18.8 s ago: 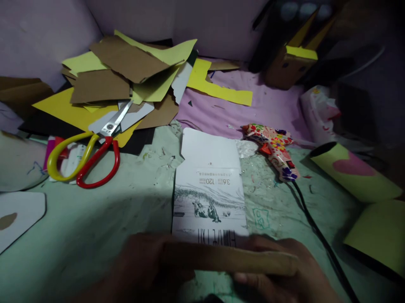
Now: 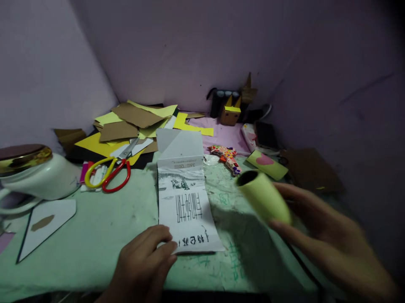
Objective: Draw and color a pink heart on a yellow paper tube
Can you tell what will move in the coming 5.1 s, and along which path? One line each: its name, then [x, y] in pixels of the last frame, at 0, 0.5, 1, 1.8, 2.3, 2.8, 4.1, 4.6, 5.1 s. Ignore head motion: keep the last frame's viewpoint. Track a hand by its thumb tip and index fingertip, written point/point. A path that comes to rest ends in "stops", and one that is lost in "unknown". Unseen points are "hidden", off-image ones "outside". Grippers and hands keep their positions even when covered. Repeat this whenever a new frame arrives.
printed white and brown cardboard strip: [184, 189] [182, 188] [182, 185] [183, 188] [180, 189] [180, 196] hidden hidden [182, 181]
plain yellow paper tube: [265, 198] [184, 227] [190, 225] [197, 228] [193, 226] [271, 191] [275, 194] stops
left hand: [167, 250]/[174, 248] [171, 241]/[174, 214] [173, 241]/[175, 215] [168, 260]/[176, 216] [163, 251]/[172, 213] [167, 244]/[173, 211] unknown
right hand: [269, 219]/[270, 192] [203, 225]/[187, 211] [217, 256]/[209, 205] [218, 237]/[211, 216] [210, 233]/[206, 209] [283, 201]/[291, 191] unknown

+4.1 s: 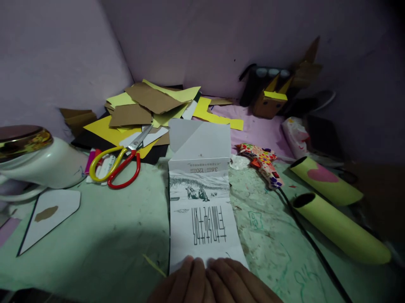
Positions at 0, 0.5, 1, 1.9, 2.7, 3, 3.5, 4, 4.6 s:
printed white and brown cardboard strip: hidden hidden [199, 185] [203, 193] [200, 195] [207, 199] [206, 198] [205, 200] [206, 206]

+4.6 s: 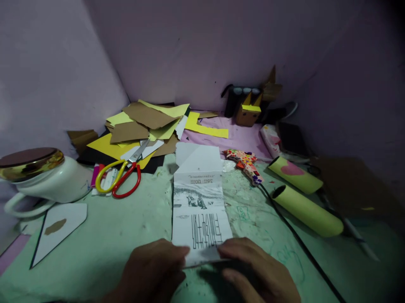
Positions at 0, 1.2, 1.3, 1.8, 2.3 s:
printed white and brown cardboard strip: [199, 202] [204, 200] [205, 187] [201, 187] [202, 180]
left hand: [175, 272]/[187, 260] [181, 273]/[195, 269] [186, 266]/[191, 273] [198, 272]/[207, 259] [190, 252]/[200, 256]
right hand: [230, 269]/[221, 254] [217, 263]/[209, 264] [215, 258]/[211, 264] [225, 268]/[209, 258] [216, 242]/[209, 246]

